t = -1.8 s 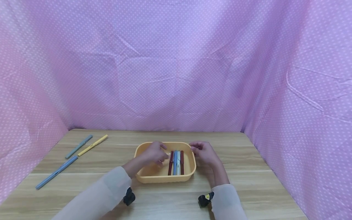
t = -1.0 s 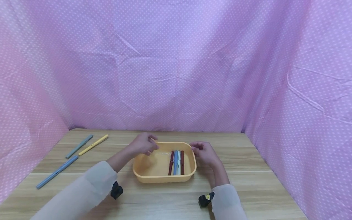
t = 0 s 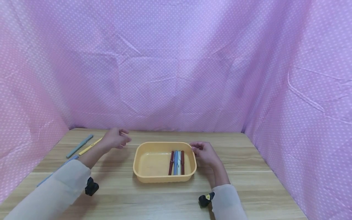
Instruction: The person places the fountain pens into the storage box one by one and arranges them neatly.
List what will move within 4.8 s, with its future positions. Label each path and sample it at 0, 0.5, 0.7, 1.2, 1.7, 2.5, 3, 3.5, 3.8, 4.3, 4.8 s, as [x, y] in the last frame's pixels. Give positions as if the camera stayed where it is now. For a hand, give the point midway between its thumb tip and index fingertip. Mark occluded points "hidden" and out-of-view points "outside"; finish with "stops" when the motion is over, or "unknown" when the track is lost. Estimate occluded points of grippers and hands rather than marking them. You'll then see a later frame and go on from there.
yellow fountain pen: [93, 145] [93, 145] [93, 145] [93, 145] [93, 145] [95, 144] [95, 144] [95, 145] [96, 144] [98, 140] [103, 139]
left hand: [127, 138] [111, 135] [106, 134] [96, 135] [89, 138] [90, 141] [92, 142] [92, 145] [94, 144] [96, 139] [98, 138]

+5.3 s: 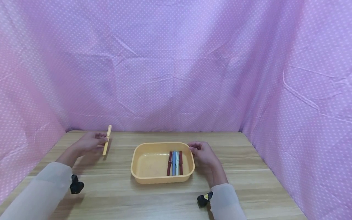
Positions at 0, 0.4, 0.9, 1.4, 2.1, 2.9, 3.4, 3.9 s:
yellow fountain pen: [107, 140] [113, 138] [120, 137] [125, 137] [132, 140] [141, 143] [148, 147] [155, 154]
left hand: [104, 139] [110, 137] [116, 137] [122, 136] [129, 139] [138, 142] [146, 146] [153, 152]

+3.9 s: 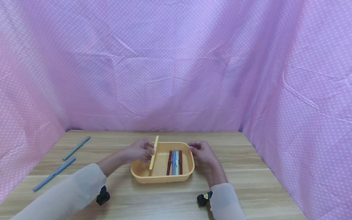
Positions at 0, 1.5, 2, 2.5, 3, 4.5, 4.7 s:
yellow fountain pen: [154, 153] [163, 162] [163, 162] stops
left hand: [152, 152] [162, 165] [162, 165] [163, 165] [163, 166] [153, 153] [148, 150]

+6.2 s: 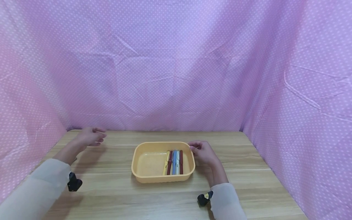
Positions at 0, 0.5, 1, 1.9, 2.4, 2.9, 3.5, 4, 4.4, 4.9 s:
gray-green fountain pen: [78, 147] [78, 147] [78, 147] [78, 147] [78, 147] [78, 146] [82, 140] [88, 138] [93, 138] [97, 137]
left hand: [101, 134] [85, 133] unknown

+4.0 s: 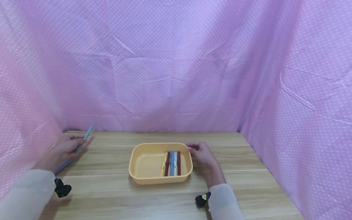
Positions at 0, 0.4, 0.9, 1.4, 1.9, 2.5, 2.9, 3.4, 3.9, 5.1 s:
gray-green fountain pen: [85, 139] [90, 139] [95, 138] [101, 139] [109, 140] [117, 140] [123, 142] [130, 144] [137, 147] [150, 154]
left hand: [85, 141] [88, 140] [93, 139] [99, 140] [107, 140] [116, 141] [122, 143] [129, 146] [136, 150] [149, 156]

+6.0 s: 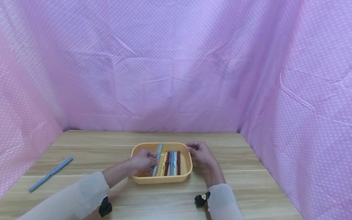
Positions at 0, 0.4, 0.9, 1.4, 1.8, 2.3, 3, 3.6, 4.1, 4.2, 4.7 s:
left hand: [156, 163] [156, 166] [157, 167] [158, 168] [159, 168] [159, 168] [158, 167] [150, 154] [140, 146] [135, 144] [116, 137]

